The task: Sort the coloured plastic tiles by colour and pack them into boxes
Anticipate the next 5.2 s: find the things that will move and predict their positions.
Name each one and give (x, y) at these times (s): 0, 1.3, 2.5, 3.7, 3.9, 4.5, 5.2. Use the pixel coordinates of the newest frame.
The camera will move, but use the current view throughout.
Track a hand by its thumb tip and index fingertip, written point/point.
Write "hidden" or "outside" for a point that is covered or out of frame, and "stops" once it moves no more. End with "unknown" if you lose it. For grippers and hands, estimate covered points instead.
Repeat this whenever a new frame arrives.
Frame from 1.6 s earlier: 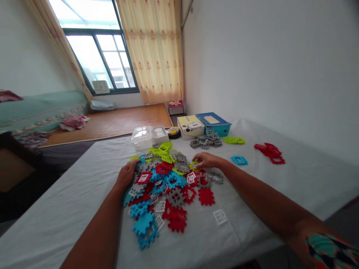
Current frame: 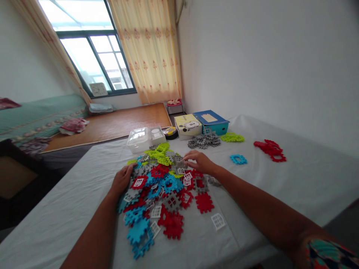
grey plastic tile: hidden (178, 160) (176, 158) (197, 141) hidden hidden hidden
grey plastic tile: hidden (184, 167) (184, 167) (184, 167) (184, 167) (195, 159) hidden

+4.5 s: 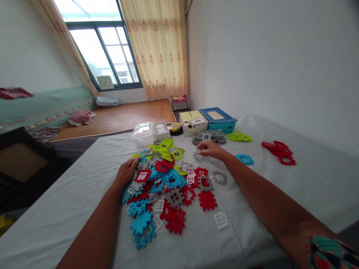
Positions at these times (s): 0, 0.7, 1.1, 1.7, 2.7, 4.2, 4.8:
grey open frame tile: (219, 178) (217, 176) (216, 155) hidden hidden hidden hidden
white window insert: (186, 167) (186, 167) (186, 167) hidden hidden hidden (198, 161)
right hand: (198, 152)/(197, 149) (219, 180)/(212, 168) (213, 155)/(212, 155) (189, 172)/(183, 162) (190, 170)/(188, 167) (191, 164)/(188, 163) (196, 158)/(195, 160)

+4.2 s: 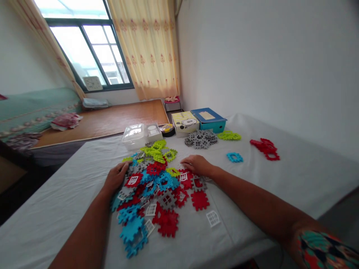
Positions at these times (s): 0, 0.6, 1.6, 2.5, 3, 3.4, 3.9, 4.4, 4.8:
white window insert: hidden (191, 162) (203, 162) (204, 166) stops
solid blue tile: (172, 182) (172, 182) (172, 182) (173, 179) (233, 155) (240, 155) (240, 155) hidden hidden
blue plastic tile: hidden hidden hidden hidden (172, 181) (172, 181) (184, 163) (214, 159) (239, 156)
right hand: (183, 165)/(181, 165) (188, 159)/(188, 161) (199, 155)/(201, 158) (180, 179)/(173, 167) (230, 161)/(224, 152) (199, 161)/(194, 152) (186, 171)/(179, 159) (209, 150)/(206, 146) (172, 184)/(161, 183)

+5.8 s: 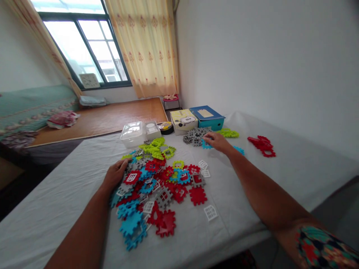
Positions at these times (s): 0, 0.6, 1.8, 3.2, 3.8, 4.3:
blue frame tile: hidden hidden (178, 182) (233, 153) (230, 147) (230, 147)
right hand: (205, 140)/(204, 142) (183, 186)/(174, 170) unknown

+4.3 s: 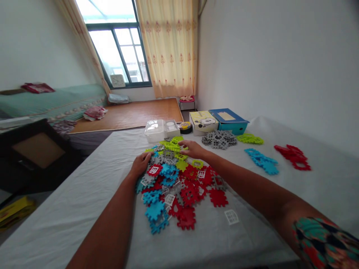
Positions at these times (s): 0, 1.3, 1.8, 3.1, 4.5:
lime green tile: (197, 164) (209, 164) (205, 153) hidden hidden
right hand: (181, 153)/(177, 146) (211, 170)/(205, 158) (204, 159)/(203, 153) (208, 163)/(205, 156) (200, 168)/(197, 157)

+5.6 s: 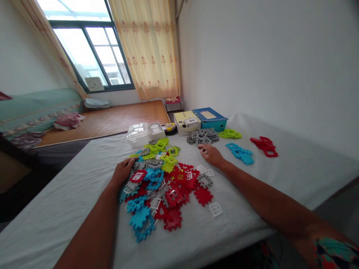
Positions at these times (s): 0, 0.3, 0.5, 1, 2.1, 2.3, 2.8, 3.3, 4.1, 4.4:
lime green tile: (169, 159) (169, 159) (172, 157) (228, 132) hidden hidden hidden hidden hidden hidden
solid lime green tile: (168, 167) (168, 167) (168, 167) (168, 167) (211, 139) (231, 134) (227, 133) hidden hidden hidden
lime green frame tile: hidden hidden hidden (173, 150) (173, 150) (173, 150) (173, 150) (170, 153) (203, 143) (225, 132)
right hand: (200, 152)/(196, 148) (169, 165)/(169, 158) (175, 163)/(173, 151) (227, 133)/(231, 127) (210, 143)/(211, 138) (231, 133)/(235, 129) (234, 135)/(228, 132) (175, 158)/(169, 150) (200, 147)/(201, 141) (224, 136)/(227, 130)

